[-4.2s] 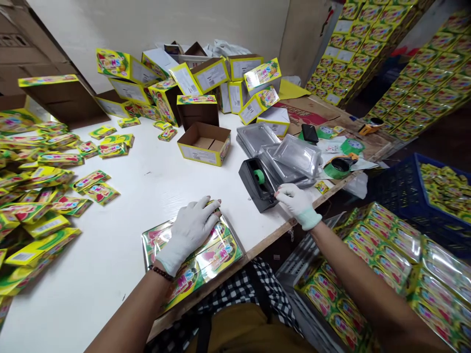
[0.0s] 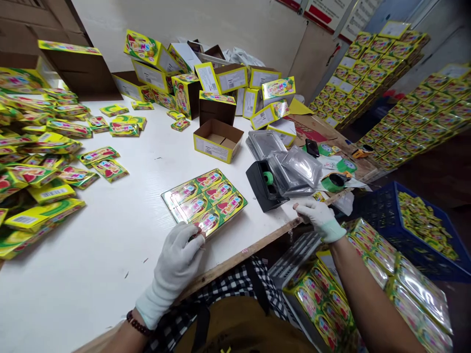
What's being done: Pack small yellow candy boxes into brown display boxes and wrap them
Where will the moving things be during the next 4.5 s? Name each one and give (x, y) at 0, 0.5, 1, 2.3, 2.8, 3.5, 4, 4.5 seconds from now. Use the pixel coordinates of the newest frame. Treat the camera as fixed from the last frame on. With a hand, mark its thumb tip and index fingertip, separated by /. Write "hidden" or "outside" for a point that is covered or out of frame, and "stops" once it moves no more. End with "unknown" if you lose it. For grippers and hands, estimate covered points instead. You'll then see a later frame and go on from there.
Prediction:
filled display box with clear lid: (204, 204) (204, 206) (206, 204) (208, 205) (205, 203) (208, 194) stops
left hand: (198, 242)/(205, 241) (198, 242)/(206, 241) (197, 243)/(205, 239) (176, 232)/(180, 231) (180, 247)/(188, 239) (205, 234)/(209, 234) stops
right hand: (293, 207)/(300, 217) (288, 212)/(294, 218) (222, 234)/(225, 243) (209, 249)/(191, 236) (261, 215)/(252, 211) (291, 203)/(291, 208) (286, 206)/(290, 213) (285, 211)/(290, 218)

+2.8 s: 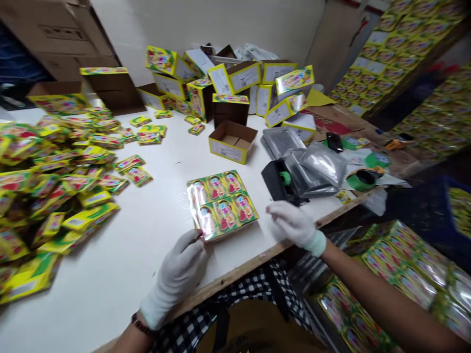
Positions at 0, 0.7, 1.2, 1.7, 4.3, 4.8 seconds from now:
filled display box with clear lid: (222, 205) (224, 196) (223, 198) (223, 197) (381, 302) (374, 318)
left hand: (201, 248)/(207, 241) (223, 236)/(226, 236) (224, 235)/(226, 236) (224, 235)/(226, 237) (291, 266)/(278, 237) (257, 250)/(250, 237)
right hand: (278, 217)/(269, 213) (311, 203)/(311, 208) (305, 207)/(310, 214) (305, 212)/(311, 219) (399, 312)/(401, 294) (345, 256)/(344, 257)

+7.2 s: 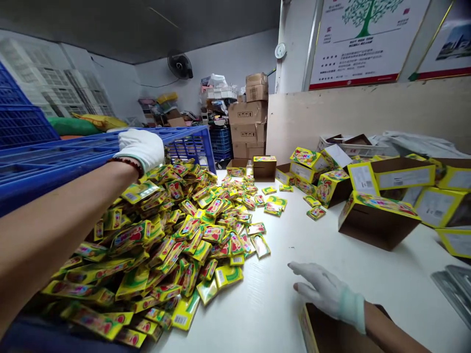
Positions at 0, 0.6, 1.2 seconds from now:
open brown display box: (346, 331) outside outside
blue plastic crate of candy boxes: (96, 206) (71, 237) (107, 221)
left hand: (163, 146)/(153, 143) (195, 183)/(183, 169) outside/(205, 326)
right hand: (300, 284)/(291, 266) outside outside

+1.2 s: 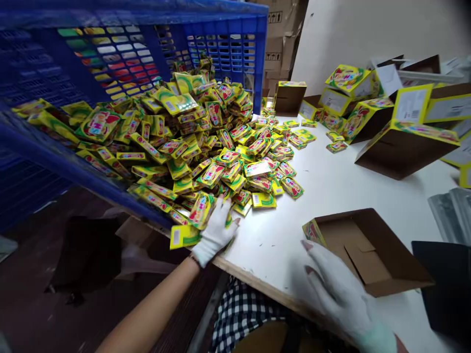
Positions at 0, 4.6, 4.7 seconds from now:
left hand: (235, 221)/(230, 200) (309, 292)/(311, 310) (304, 287)/(305, 304)
right hand: (310, 272)/(304, 247) outside/(319, 312) (337, 343)/(326, 310)

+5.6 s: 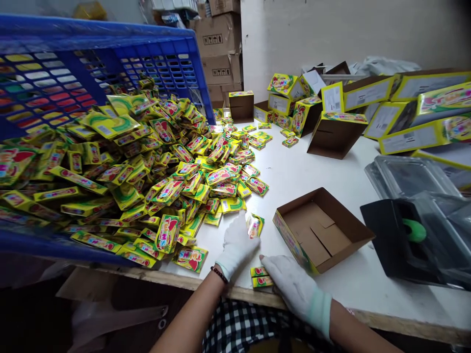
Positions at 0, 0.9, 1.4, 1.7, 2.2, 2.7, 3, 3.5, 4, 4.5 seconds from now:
open brown display box: (322, 230) (322, 230) (322, 230) (322, 230) (322, 230) (322, 230) (334, 232) (320, 259) stops
stack of small yellow candy boxes: (263, 277) (261, 254) (260, 266) (260, 258) (255, 262) (309, 231) (321, 243) (298, 272) (301, 271) (292, 266)
small yellow candy box: (167, 233) (167, 233) (187, 235) (212, 238) (250, 242) hidden hidden hidden hidden hidden
left hand: (255, 237)/(248, 218) (242, 243)/(246, 238) (199, 239)/(179, 226) unknown

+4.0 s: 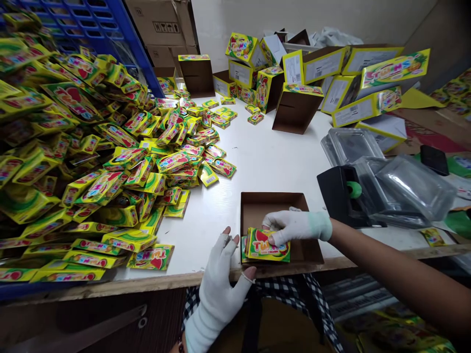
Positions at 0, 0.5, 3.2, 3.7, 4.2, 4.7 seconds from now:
stack of small yellow candy boxes: (266, 246) (262, 241) (269, 233) (265, 230) (263, 232) (267, 233)
left hand: (246, 266)/(239, 239) (277, 281)/(272, 273) (282, 271)/(272, 264) (274, 270)/(268, 273) (271, 270)/(272, 274) (263, 268)/(267, 274)
right hand: (270, 247)/(267, 236) (254, 227)/(251, 223) (290, 243)/(276, 233) (272, 244)/(269, 237) (268, 245)/(263, 234) (287, 216)/(280, 210)

